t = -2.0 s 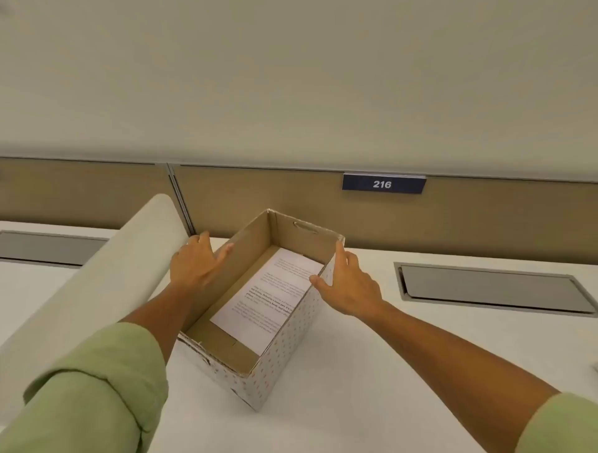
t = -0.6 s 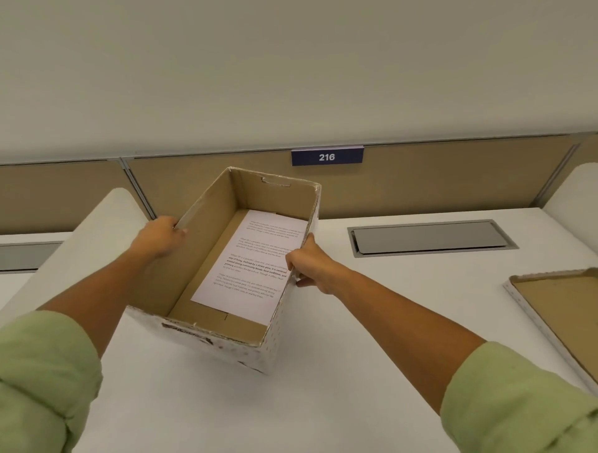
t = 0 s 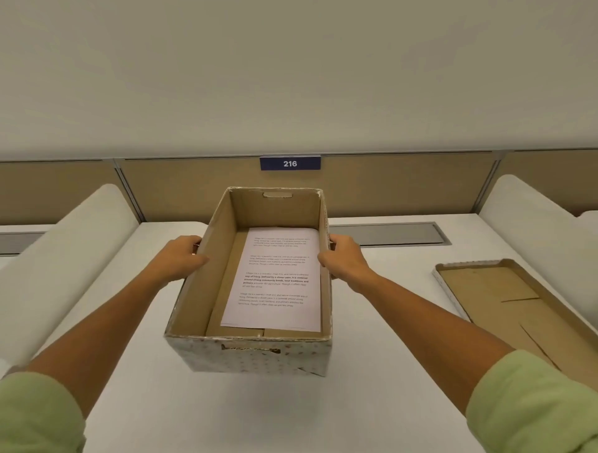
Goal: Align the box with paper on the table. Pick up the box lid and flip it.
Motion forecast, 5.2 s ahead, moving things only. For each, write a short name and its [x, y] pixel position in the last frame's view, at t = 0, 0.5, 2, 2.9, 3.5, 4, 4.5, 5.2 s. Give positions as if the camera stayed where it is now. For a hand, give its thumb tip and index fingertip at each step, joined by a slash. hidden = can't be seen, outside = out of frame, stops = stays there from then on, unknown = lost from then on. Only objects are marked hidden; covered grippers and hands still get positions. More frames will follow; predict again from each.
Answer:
heart-patterned cardboard box with paper: [260, 280] [334, 311] [336, 332] stops
heart-patterned box lid: [519, 318] [519, 318] [519, 318] [519, 318] [519, 318] [513, 346] [516, 349] [557, 321]
left hand: [211, 254]/[206, 249] [278, 290]/[271, 284] [351, 309]/[332, 277] [555, 352]/[516, 313] [528, 331]/[503, 307] [500, 332]/[485, 316] [479, 336]/[483, 311] [529, 318]/[534, 296]
right hand: [321, 255]/[316, 251] [394, 279]/[391, 265] [429, 295]/[433, 286] outside outside [587, 338]/[580, 327] outside/[588, 346] outside

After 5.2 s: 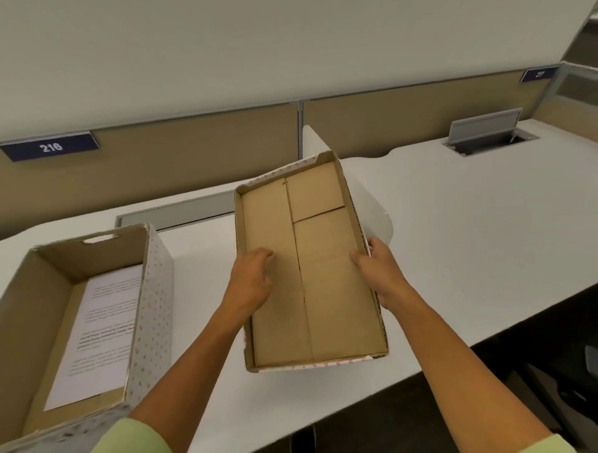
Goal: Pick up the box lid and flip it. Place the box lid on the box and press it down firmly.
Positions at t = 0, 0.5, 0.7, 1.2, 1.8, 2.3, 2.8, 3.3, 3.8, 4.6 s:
heart-patterned box lid: [306, 264] [293, 266] [285, 266] [236, 259] [160, 215] [138, 217] [66, 230] [3, 251] [33, 290] [52, 317]
left hand: [263, 272]/[271, 249] [304, 242]/[282, 219] [308, 225]/[269, 205] [247, 232]/[236, 224] [105, 188]/[111, 188] [16, 183]/[29, 178] outside outside outside [11, 296]/outside
right hand: [353, 249]/[353, 240] [318, 255]/[333, 252] [303, 262]/[322, 255] [222, 272]/[252, 252] [216, 207]/[262, 176] [224, 184]/[247, 179] [147, 196]/[202, 155] [65, 222]/[121, 168] [68, 264]/[120, 216] [76, 293]/[123, 250]

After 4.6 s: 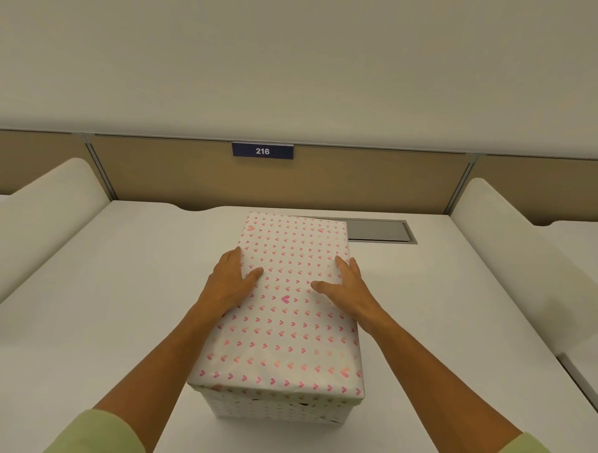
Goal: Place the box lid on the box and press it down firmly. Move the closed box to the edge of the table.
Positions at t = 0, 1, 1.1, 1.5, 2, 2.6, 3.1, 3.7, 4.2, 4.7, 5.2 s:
heart-patterned box lid: [288, 294] [288, 294] [288, 294] [287, 298] [288, 301] [287, 303] [287, 303] [287, 301] [287, 302] [287, 298] [268, 285]
left hand: [261, 267]/[238, 247] [263, 269]/[240, 250] [263, 269]/[239, 251] [263, 274]/[239, 255] [276, 297]/[255, 266] [275, 300]/[255, 268] [272, 302]/[255, 270] [249, 283]/[231, 272] [222, 268]/[242, 294] [248, 279]/[256, 289] [212, 256]/[230, 271]
right hand: [310, 281]/[337, 255] [311, 278]/[334, 257] [313, 276]/[334, 256] [314, 283]/[335, 263] [296, 311]/[318, 277] [296, 315]/[319, 280] [298, 313]/[320, 281] [322, 303]/[351, 282] [332, 281]/[328, 292] [321, 290]/[316, 302] [300, 278]/[298, 288]

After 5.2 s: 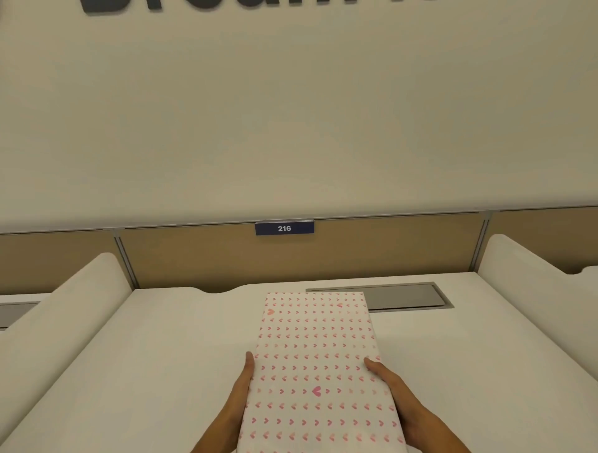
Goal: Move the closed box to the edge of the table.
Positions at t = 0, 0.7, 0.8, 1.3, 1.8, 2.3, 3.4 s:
heart-patterned cardboard box with paper: hidden hidden hidden [164, 403] [122, 381] [101, 382] [88, 392]
heart-patterned box lid: [319, 381] [258, 336] [248, 331] [196, 301] [155, 293] [130, 301] [117, 315]
left hand: [255, 352]/[273, 367] [198, 310]/[216, 322] [187, 302]/[205, 315] [139, 278]/[152, 293] [106, 274]/[116, 288] [91, 283]/[96, 297] [84, 297]/[83, 311]
right hand: [357, 371]/[349, 379] [300, 323]/[296, 333] [290, 316]/[287, 327] [236, 287]/[239, 301] [192, 277]/[199, 289] [163, 284]/[176, 291] [149, 301]/[163, 307]

